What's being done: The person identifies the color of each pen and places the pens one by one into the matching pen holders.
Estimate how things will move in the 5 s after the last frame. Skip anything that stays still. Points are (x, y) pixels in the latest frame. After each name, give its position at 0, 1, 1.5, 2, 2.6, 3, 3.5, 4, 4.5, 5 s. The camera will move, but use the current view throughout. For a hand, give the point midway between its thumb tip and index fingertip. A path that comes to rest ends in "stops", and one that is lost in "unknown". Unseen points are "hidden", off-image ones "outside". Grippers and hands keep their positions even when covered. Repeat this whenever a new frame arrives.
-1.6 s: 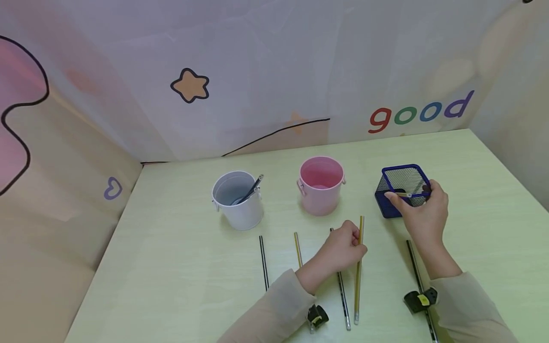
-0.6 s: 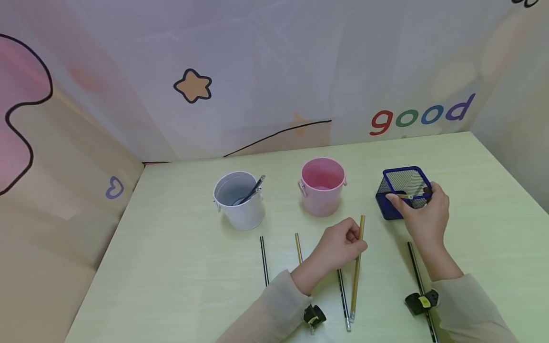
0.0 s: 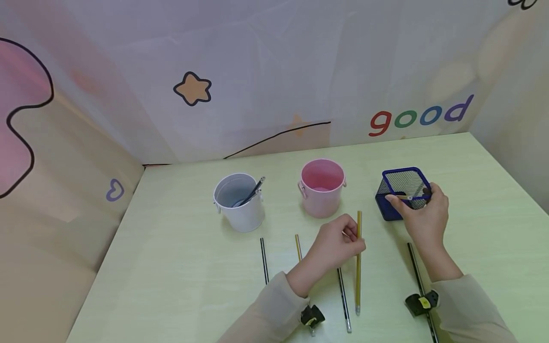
yellow pencil: (359, 263) (359, 226) (351, 203) (345, 186) (356, 178) (369, 175) (382, 180) (387, 184) (394, 190) (399, 194)
left hand: (357, 235) (350, 209) (341, 193) (337, 177) (348, 174) (358, 169) (371, 173) (376, 177) (384, 185) (390, 190)

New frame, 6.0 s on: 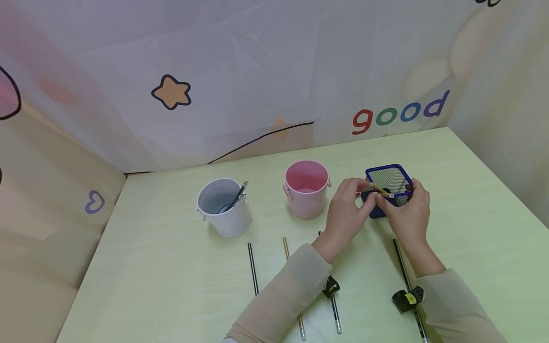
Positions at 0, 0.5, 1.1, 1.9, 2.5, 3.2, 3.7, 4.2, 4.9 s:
yellow pencil: (300, 319) (300, 319) (300, 319) (300, 319) (300, 319) (300, 319) (300, 319) (282, 285) (279, 286)
left hand: (368, 188) (365, 189) (357, 188) (330, 192) (314, 202) (291, 222) (292, 240) (289, 251) (287, 256)

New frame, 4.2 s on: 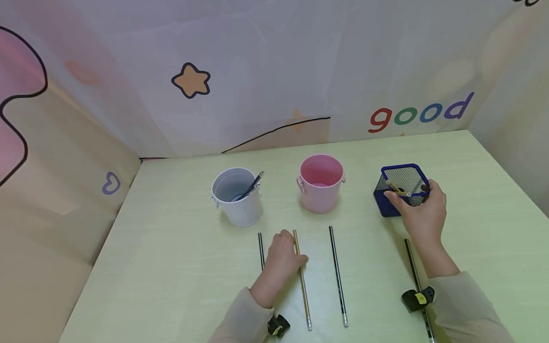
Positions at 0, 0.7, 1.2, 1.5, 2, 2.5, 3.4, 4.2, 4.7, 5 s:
yellow pencil: (303, 279) (300, 281) (298, 277) (295, 278) (299, 287) (298, 281) (291, 259) (296, 248) (310, 245) (321, 265)
left hand: (300, 246) (299, 251) (300, 252) (299, 253) (304, 249) (304, 240) (304, 223) (309, 213) (313, 204) (317, 201)

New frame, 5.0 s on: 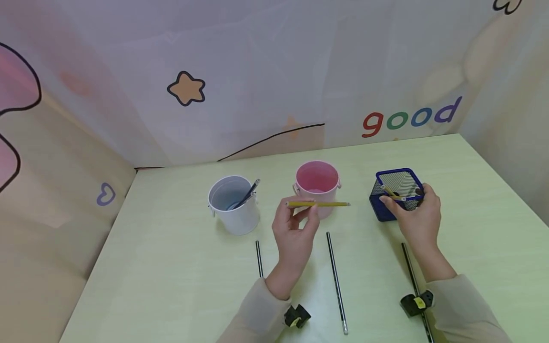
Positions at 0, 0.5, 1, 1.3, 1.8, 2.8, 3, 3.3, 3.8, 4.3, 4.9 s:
yellow pencil: (318, 204) (327, 195) (342, 190) (350, 189) (364, 187) (378, 190) (380, 189) (381, 189) (387, 190) (394, 196) (393, 195)
left hand: (314, 202) (323, 193) (337, 189) (343, 187) (357, 185) (370, 188) (372, 187) (374, 186) (379, 186) (383, 189) (382, 190)

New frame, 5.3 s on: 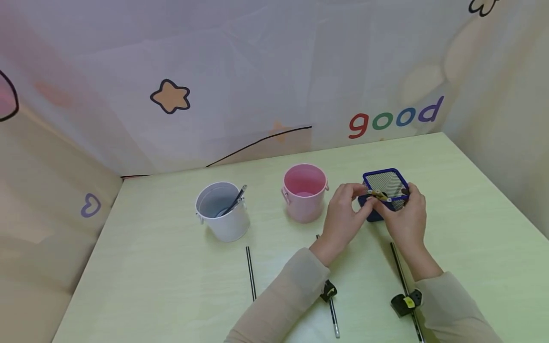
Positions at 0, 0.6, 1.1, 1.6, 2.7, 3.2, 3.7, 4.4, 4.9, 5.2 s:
black striped pencil: (407, 292) (407, 292) (407, 292) (407, 292) (407, 292) (407, 292) (404, 291) (406, 291) (399, 289) (392, 285)
left hand: (366, 192) (358, 191) (341, 184) (320, 178) (300, 176) (301, 179) stops
right hand: (385, 190) (384, 189) (384, 188) (388, 202) (385, 248) (393, 261) (395, 264) (394, 265) (386, 263) (379, 260)

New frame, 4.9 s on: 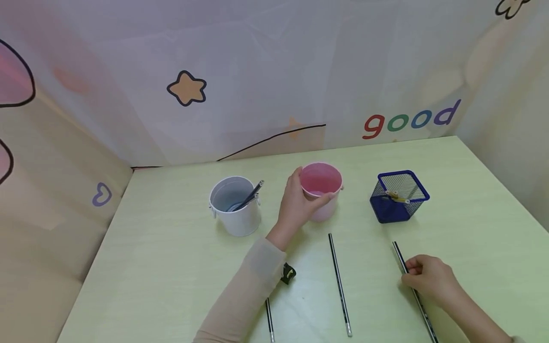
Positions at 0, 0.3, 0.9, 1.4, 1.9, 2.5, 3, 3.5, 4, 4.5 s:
black striped pencil: (414, 292) (408, 288) (408, 274) (404, 252) (394, 219) (376, 194) (364, 192) (353, 192) (342, 192) (334, 191)
right hand: (399, 265) (392, 261) (397, 253) (399, 239) (395, 216) (372, 192) (362, 189) (357, 188) (349, 189) (341, 188)

